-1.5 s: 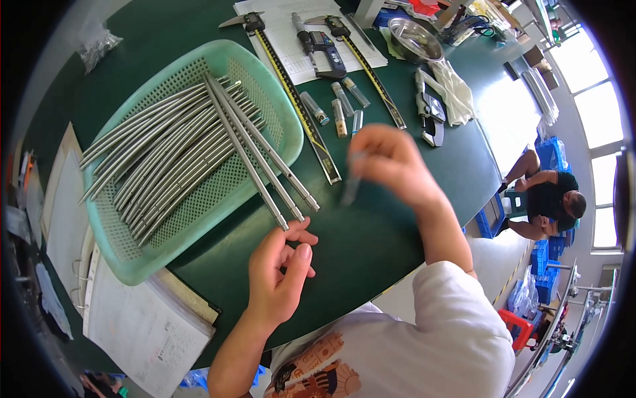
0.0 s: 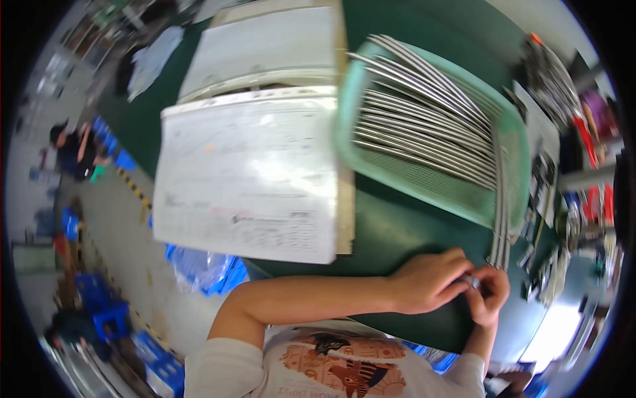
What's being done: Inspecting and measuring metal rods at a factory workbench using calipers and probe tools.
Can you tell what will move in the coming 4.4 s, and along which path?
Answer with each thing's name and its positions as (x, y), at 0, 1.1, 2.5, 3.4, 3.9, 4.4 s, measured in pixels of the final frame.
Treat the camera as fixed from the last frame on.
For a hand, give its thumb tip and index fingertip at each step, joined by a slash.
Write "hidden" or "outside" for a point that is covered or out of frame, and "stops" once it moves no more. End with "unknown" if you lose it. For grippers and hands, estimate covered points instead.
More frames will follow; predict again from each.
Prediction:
small clear plastic gauge tube: (470, 282) hidden (458, 260) (525, 250) stops
left hand: (463, 289)/(470, 270) (458, 288)/(457, 277) (452, 268)/(451, 264) (443, 265)/(412, 283) (441, 266)/(418, 280) (441, 267)/(416, 279)
right hand: (467, 289)/(474, 277) (504, 253)/(490, 243) (433, 285)/(469, 247) (509, 250)/(534, 230) (521, 244)/(527, 236) (559, 264)/(560, 262)

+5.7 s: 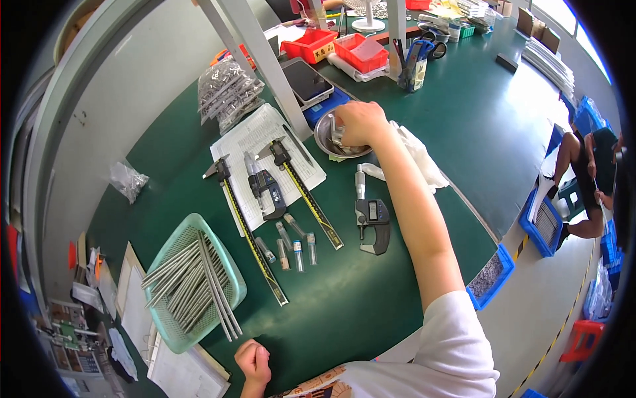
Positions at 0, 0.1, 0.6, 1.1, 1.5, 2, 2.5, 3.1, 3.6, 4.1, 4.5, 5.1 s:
bunch of three steel rods: (219, 289) (219, 289) (219, 289) (219, 289) (237, 283) (203, 289) (178, 341) (196, 352) (197, 352) (214, 363) (216, 366) (168, 371)
small metal probe gauge: hidden hidden hidden hidden (287, 292) (294, 281) hidden hidden hidden hidden hidden hidden
left hand: (262, 346)/(264, 357) (264, 346)/(265, 358) (274, 332)/(270, 342) (205, 328)/(208, 332) (232, 268)/(234, 258) (213, 275)/(210, 273) (167, 352)/(180, 355) (170, 374)/(173, 368) (167, 376)/(173, 369) (171, 390)/(183, 385) (174, 395)/(188, 389) (167, 378)/(177, 374)
right hand: (345, 141)/(342, 129) (340, 136)/(339, 127) (343, 126)/(348, 120) (321, 216)/(322, 216) (290, 300)/(282, 294) (293, 284)/(291, 279) (232, 373)/(221, 343) (219, 350)/(231, 342) (221, 350)/(227, 340) (236, 348)/(238, 341) (238, 351)/(242, 346) (161, 382)/(146, 381)

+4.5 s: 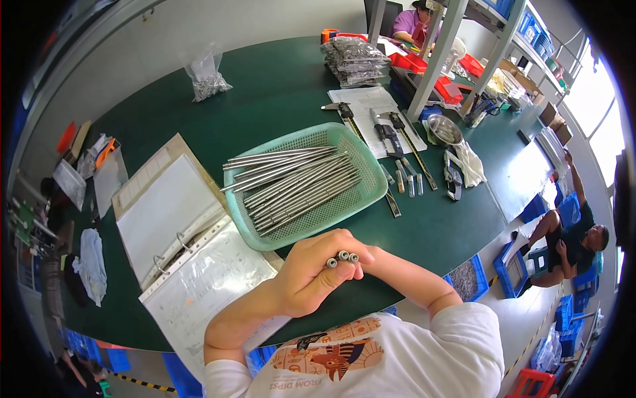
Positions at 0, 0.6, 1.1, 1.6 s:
bunch of three steel rods: (342, 260) (328, 239) (340, 232) (337, 228)
left hand: (355, 265)/(362, 261) (337, 243)/(344, 243) (346, 239)/(350, 228) (349, 234)/(349, 229)
right hand: (314, 270)/(318, 267) (398, 214)/(384, 209) (379, 220)/(367, 209) (371, 220)/(362, 204)

